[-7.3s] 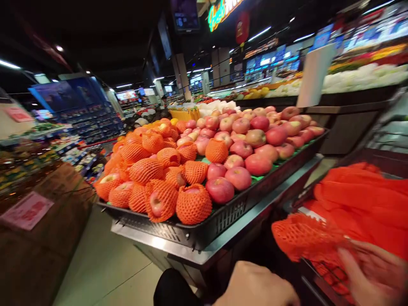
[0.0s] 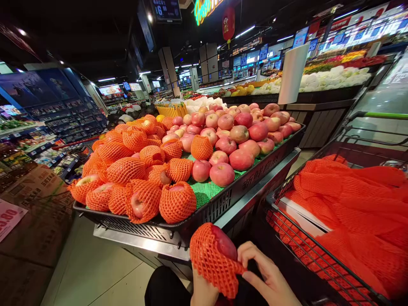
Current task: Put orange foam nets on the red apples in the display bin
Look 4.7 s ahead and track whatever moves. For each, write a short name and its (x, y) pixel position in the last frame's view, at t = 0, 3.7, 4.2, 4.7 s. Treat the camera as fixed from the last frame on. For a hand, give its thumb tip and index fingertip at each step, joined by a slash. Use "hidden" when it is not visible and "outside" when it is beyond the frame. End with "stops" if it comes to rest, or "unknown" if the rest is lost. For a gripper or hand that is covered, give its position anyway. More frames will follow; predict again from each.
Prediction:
red apple: (218, 251) hidden hidden (195, 256)
orange foam net: (212, 259) hidden hidden (198, 256)

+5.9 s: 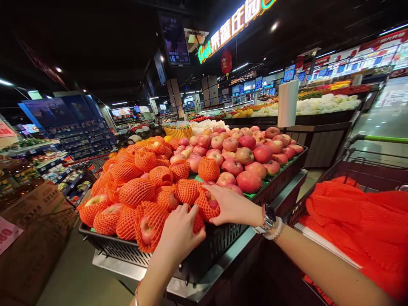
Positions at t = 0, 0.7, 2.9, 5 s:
red apple: (208, 202) (208, 200) (213, 208) (213, 208)
orange foam net: (207, 204) (207, 202) (214, 210) (214, 210)
orange foam net: hidden hidden (289, 256) (233, 282)
left hand: (199, 224)/(196, 215) (197, 224)/(192, 211) outside/(260, 257) (238, 273)/(234, 256)
right hand: (211, 220)/(201, 185) (209, 217)/(203, 184) (300, 265)/(301, 245) (263, 281)/(253, 276)

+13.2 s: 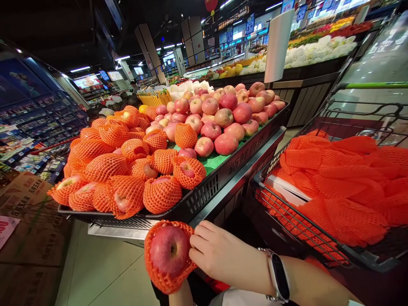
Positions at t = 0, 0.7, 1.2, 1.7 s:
pinkish red apple: hidden hidden (230, 223) (225, 239)
orange foam net: (168, 259) (208, 239) (229, 228) (225, 246)
right hand: (192, 254)/(199, 259) (220, 248)/(212, 217) (243, 226)/(236, 206) (231, 268)/(227, 212)

